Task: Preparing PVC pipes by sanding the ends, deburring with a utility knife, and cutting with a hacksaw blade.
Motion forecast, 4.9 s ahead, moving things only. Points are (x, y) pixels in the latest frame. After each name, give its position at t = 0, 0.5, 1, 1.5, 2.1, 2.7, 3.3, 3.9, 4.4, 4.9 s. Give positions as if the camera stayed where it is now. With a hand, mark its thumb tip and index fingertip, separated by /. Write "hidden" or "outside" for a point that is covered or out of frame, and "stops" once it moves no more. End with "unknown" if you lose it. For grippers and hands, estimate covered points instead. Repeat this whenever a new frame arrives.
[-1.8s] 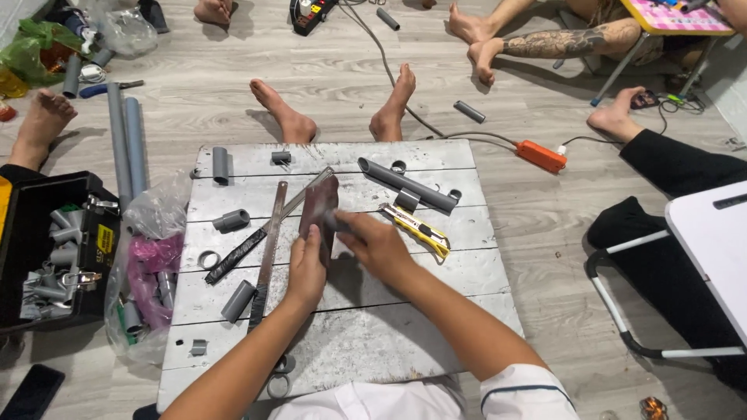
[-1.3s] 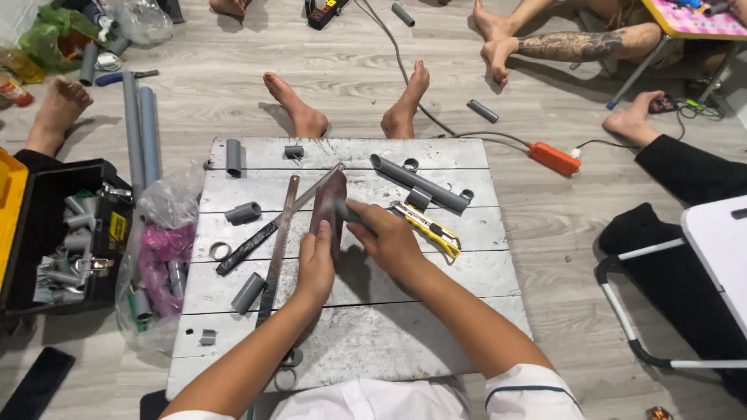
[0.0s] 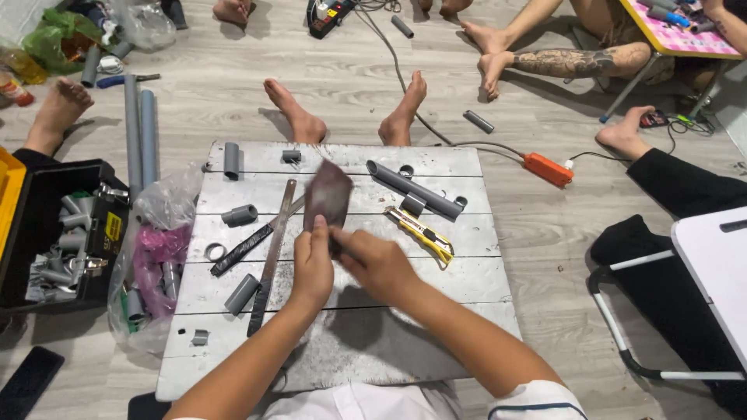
dark reddish-brown sandpaper sheet: (327, 203) (319, 214) (306, 216) (310, 200) (308, 201) (299, 195) (301, 195) (327, 236) (347, 279) (343, 294)
short gray PVC pipe with angled end: (349, 247) (346, 247) (339, 242) (352, 215) (345, 224) (331, 231) (335, 221) (428, 242) (416, 240) (388, 258)
left hand: (316, 218)/(335, 254) (312, 241)/(333, 279) (304, 243)/(327, 267) (306, 227)/(327, 268) (303, 231)/(324, 274) (290, 222)/(314, 264) (297, 223)/(316, 264) (311, 223)/(323, 217) (335, 273)/(351, 247) (342, 287)/(347, 252)
right hand: (339, 256)/(329, 231) (333, 257)/(329, 232) (334, 255)/(323, 226) (339, 225)/(339, 200) (330, 235)/(331, 211) (317, 245)/(313, 217) (322, 231)/(319, 205) (437, 222)/(414, 237) (423, 232)/(405, 229) (388, 270)/(388, 251)

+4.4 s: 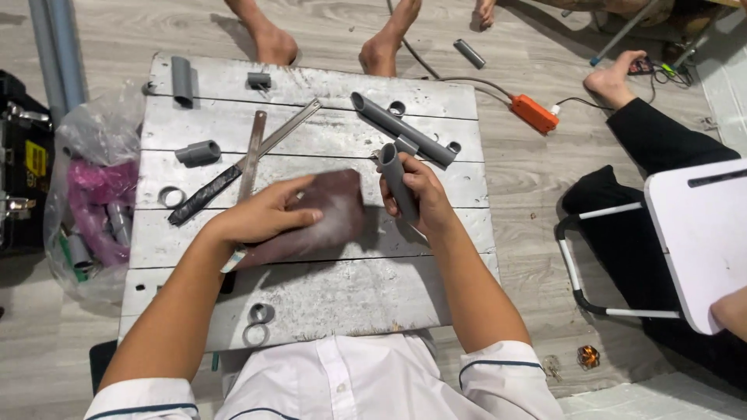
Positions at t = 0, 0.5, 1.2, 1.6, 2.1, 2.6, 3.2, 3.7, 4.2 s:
dark reddish-brown sandpaper sheet: (317, 222) (314, 239) (326, 247) (327, 252) (321, 258) (325, 256) (326, 248) (326, 249) (332, 249)
short gray PVC pipe with angled end: (398, 182) (365, 202) (359, 200) (348, 214) (335, 218) (337, 217) (366, 204) (375, 213) (371, 229)
left hand: (304, 215)/(322, 186) (312, 231)/(317, 191) (317, 257)/(333, 207) (317, 257)/(329, 209) (315, 260)/(326, 206) (316, 261)/(325, 205) (319, 262)/(329, 206) (318, 261)/(329, 208) (325, 260)/(339, 212)
right hand: (407, 174)/(385, 169) (365, 215)/(366, 194) (359, 206)/(356, 171) (339, 219)/(353, 194) (324, 228)/(336, 203) (326, 223)/(337, 199) (357, 212)/(365, 192) (366, 222)/(374, 201) (360, 234)/(370, 213)

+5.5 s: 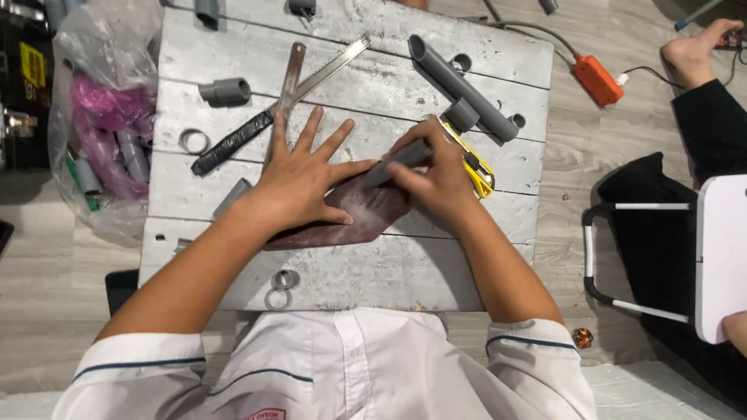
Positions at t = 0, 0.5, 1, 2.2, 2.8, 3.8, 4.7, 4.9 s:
short gray PVC pipe with angled end: (397, 162) (384, 185) (398, 174) (415, 150) (383, 179) (395, 178) stops
right hand: (387, 169)/(400, 145) (373, 192)/(385, 165) (389, 177)/(399, 155) (406, 152)/(424, 130) (374, 185)/(388, 158) (382, 185)/(398, 159) (388, 188)/(400, 160) (390, 178)/(401, 156)

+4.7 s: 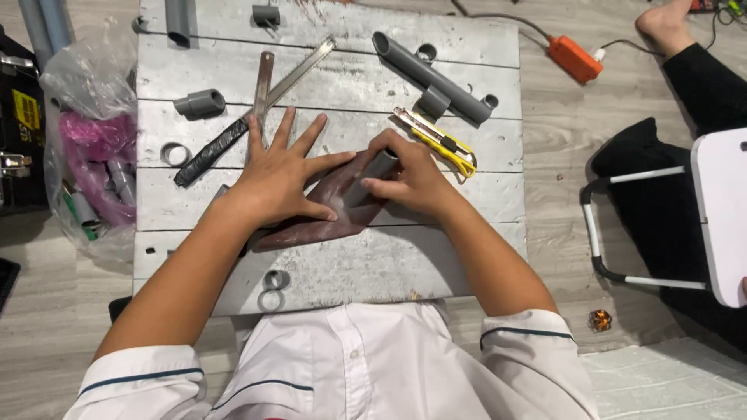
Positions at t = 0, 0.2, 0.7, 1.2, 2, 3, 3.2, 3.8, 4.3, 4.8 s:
dark reddish-brown sandpaper sheet: (335, 209) (336, 208) (345, 200) (348, 204) (329, 201) (329, 201) (329, 201) (323, 148) (317, 126) (319, 123)
short gray PVC pipe with angled end: (370, 177) (371, 172) (469, 120) (459, 114) (382, 162) (375, 169) (398, 146) (416, 127) (360, 150) (391, 126)
left hand: (333, 221)/(347, 157) (335, 220)/(349, 156) (334, 220)/(348, 156) (337, 213)/(342, 169) (363, 191)/(356, 146) (328, 159)/(333, 160) (328, 170)/(315, 152) (319, 139)/(322, 143) (309, 134)/(325, 122) (305, 132)/(315, 119)
right hand: (364, 187)/(371, 159) (365, 178)/(373, 155) (492, 107)/(489, 103) (498, 98)/(482, 118) (408, 126)/(411, 149) (395, 162)/(395, 176) (415, 139)/(413, 170) (429, 128)/(416, 139) (371, 165)/(357, 140) (399, 137)/(395, 110)

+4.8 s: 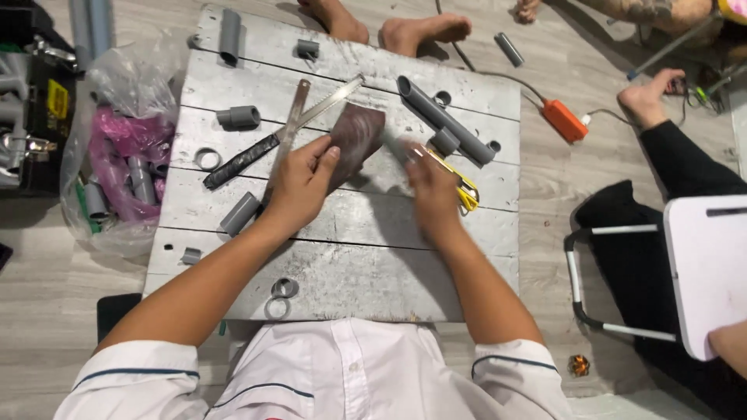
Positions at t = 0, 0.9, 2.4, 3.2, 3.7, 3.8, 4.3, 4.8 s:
dark reddish-brown sandpaper sheet: (353, 142) (361, 170) (369, 144) (350, 153) (338, 152) (337, 159) (328, 152) (334, 152)
short gray PVC pipe with angled end: (403, 156) (418, 180) (359, 166) (385, 164) (338, 173) (366, 133) (354, 160) (329, 179)
left hand: (329, 152)/(337, 142) (348, 170)/(342, 172) (323, 124)/(363, 129) (320, 130)/(337, 133) (292, 135)/(326, 136) (295, 138)/(328, 129) (288, 137)/(321, 127) (284, 136)/(328, 125)
right hand: (409, 166)/(407, 143) (438, 177)/(409, 164) (360, 183)/(364, 153) (399, 165)/(393, 144) (349, 196)/(344, 165) (376, 158)/(375, 124) (356, 177)/(350, 150) (340, 205)/(337, 170)

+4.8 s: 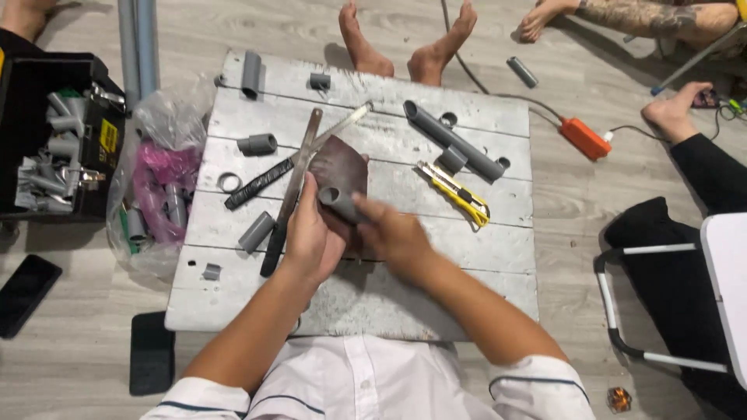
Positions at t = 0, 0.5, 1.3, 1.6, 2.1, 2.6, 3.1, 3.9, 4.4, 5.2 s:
dark reddish-brown sandpaper sheet: (340, 181) (343, 193) (350, 189) (354, 194) (350, 181) (345, 181) (347, 181) (360, 162) (333, 150) (344, 200)
short gray PVC pipe with angled end: (347, 207) (363, 188) (360, 195) (375, 175) (366, 184) (348, 203) (350, 189) (362, 188) (425, 147) (411, 185)
left hand: (304, 171)/(344, 159) (310, 173)/(347, 160) (317, 169)/(359, 159) (319, 176)/(360, 167) (315, 170)/(362, 158) (306, 168)/(357, 164) (306, 159)/(357, 155) (361, 164)/(367, 157) (327, 151)/(328, 145) (314, 177)/(319, 161)
right hand: (358, 230)/(353, 198) (376, 199)/(380, 190) (372, 208)/(377, 182) (384, 192)/(394, 178) (377, 203)/(386, 199) (356, 218)/(368, 210) (362, 210)/(372, 208) (389, 191)/(381, 196) (430, 171)/(437, 160) (420, 185)/(406, 180)

